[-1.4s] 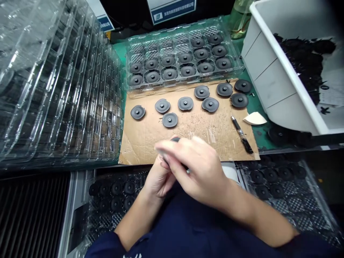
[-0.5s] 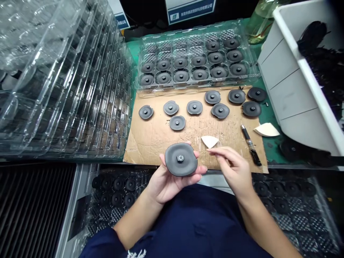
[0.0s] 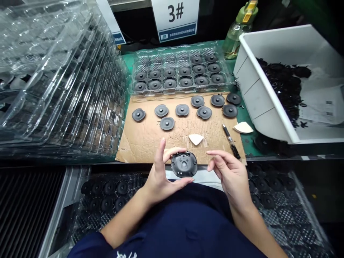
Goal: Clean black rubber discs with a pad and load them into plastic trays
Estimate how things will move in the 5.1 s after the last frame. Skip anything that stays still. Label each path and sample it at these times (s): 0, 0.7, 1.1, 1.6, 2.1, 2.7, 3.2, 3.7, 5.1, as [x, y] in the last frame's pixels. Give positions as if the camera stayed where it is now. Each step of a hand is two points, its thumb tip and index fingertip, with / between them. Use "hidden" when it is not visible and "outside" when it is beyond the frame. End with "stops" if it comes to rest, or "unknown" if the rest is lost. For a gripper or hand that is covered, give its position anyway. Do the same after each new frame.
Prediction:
black rubber disc: [184, 165] [159, 170] [95, 215] [69, 236] [54, 223] hidden hidden hidden hidden
black rubber disc: hidden [240, 79] hidden hidden hidden [153, 161] [167, 147] [169, 143] [159, 141]
white wedge-shaped pad: [196, 139] [196, 139] [196, 139] [196, 139] [196, 139] [196, 139] [196, 139] [196, 139] [189, 141]
left hand: [190, 179]/[165, 133] [149, 173]/[151, 182] [89, 216]/[95, 217] [72, 235]/[75, 235] [61, 218]/[62, 216] [144, 172]/[135, 147] [169, 159]/[156, 139] [168, 152]/[165, 134] [152, 141]/[159, 134]
right hand: [210, 158]/[203, 154] [229, 84]/[232, 79] unknown

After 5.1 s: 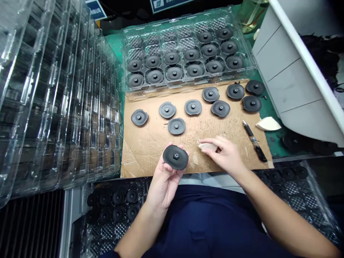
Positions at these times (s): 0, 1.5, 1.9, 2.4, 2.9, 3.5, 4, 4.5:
black rubber disc: [176, 157] hidden [189, 165] [181, 169] [191, 178] [197, 179] [195, 189] [190, 171]
white wedge-shaped pad: [207, 148] [174, 168] [181, 177] [190, 188] [192, 165] [216, 147] [213, 163] [208, 191]
right hand: [201, 148]/[197, 144] [198, 168]/[179, 167] [201, 160]/[193, 158] [184, 180]/[170, 179] [211, 177]/[188, 177] [217, 149]/[208, 141] [207, 181]/[181, 188] [215, 188]/[201, 186]

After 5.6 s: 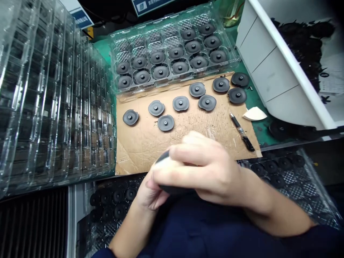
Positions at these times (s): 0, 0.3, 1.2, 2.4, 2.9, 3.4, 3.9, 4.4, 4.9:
black rubber disc: [172, 174] [170, 164] [169, 162] [169, 160] [171, 162] [176, 170] [164, 158] [178, 178] [183, 225]
white wedge-shaped pad: [164, 166] [193, 145] [150, 179] [178, 174] [192, 134] [156, 152] [191, 139] stops
left hand: [169, 170]/[179, 149] [155, 169]/[172, 149] [168, 166]/[175, 152] [167, 162]/[172, 140] [156, 166]/[174, 143] [163, 166]/[180, 149] [149, 166]/[164, 142] [192, 190]/[145, 164] [200, 233]/[141, 216]
right hand: [178, 165]/[162, 172] [197, 141]/[189, 139] [165, 168]/[147, 172] [179, 172]/[165, 171] [194, 135]/[184, 131] [183, 156]/[161, 157] [192, 137]/[184, 135] [201, 161]/[192, 161] [197, 220]/[189, 212]

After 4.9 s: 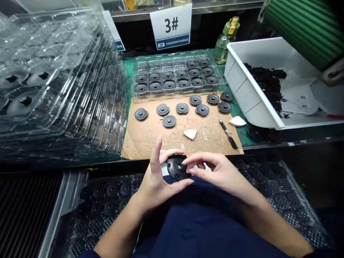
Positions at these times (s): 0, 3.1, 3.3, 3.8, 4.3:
black rubber disc: hidden [226, 63] [198, 135] [182, 145] [167, 130]
right hand: [188, 170]/[183, 164] [221, 78]/[219, 44] [193, 156]/[186, 121] [178, 161]/[176, 133] [191, 132]/[185, 128]

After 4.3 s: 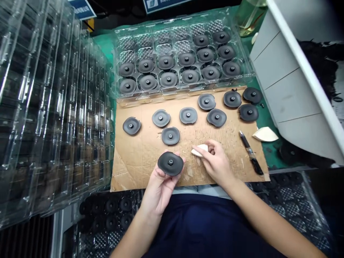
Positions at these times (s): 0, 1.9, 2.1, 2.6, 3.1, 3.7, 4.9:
black rubber disc: [170, 163] [201, 212] [200, 197] [182, 181] [179, 186] [173, 192] [169, 174]
white wedge-shaped pad: [200, 150] [189, 214] [210, 159] [205, 152] [176, 192] [169, 179] [206, 153]
left hand: [160, 166]/[167, 152] [198, 202]/[198, 180] [187, 201]/[198, 171] [173, 188]/[176, 161] [186, 192]/[183, 174] [187, 203]/[180, 173] [167, 183]/[157, 152]
right hand: [202, 154]/[193, 147] [210, 197]/[186, 198] [208, 156]/[199, 149] [203, 158]/[198, 147] [194, 194]/[179, 185] [182, 200]/[166, 192] [200, 158]/[196, 148]

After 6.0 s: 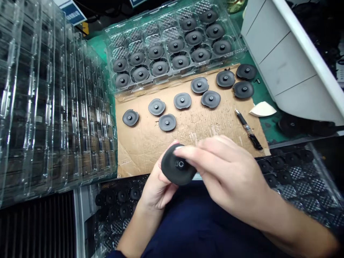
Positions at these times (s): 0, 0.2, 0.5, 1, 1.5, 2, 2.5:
black rubber disc: [179, 165] [178, 167] [175, 170] [182, 177] [178, 173] [172, 159] [172, 155]
white wedge-shaped pad: [178, 152] [172, 149] [177, 157] [185, 169] [172, 171] [181, 153] [188, 155]
right hand: [193, 163]/[177, 164] [186, 147]/[168, 152] [198, 148]/[190, 146] [202, 169]/[183, 174] [207, 165]/[186, 168] [190, 154]/[173, 155] [192, 152]/[175, 153]

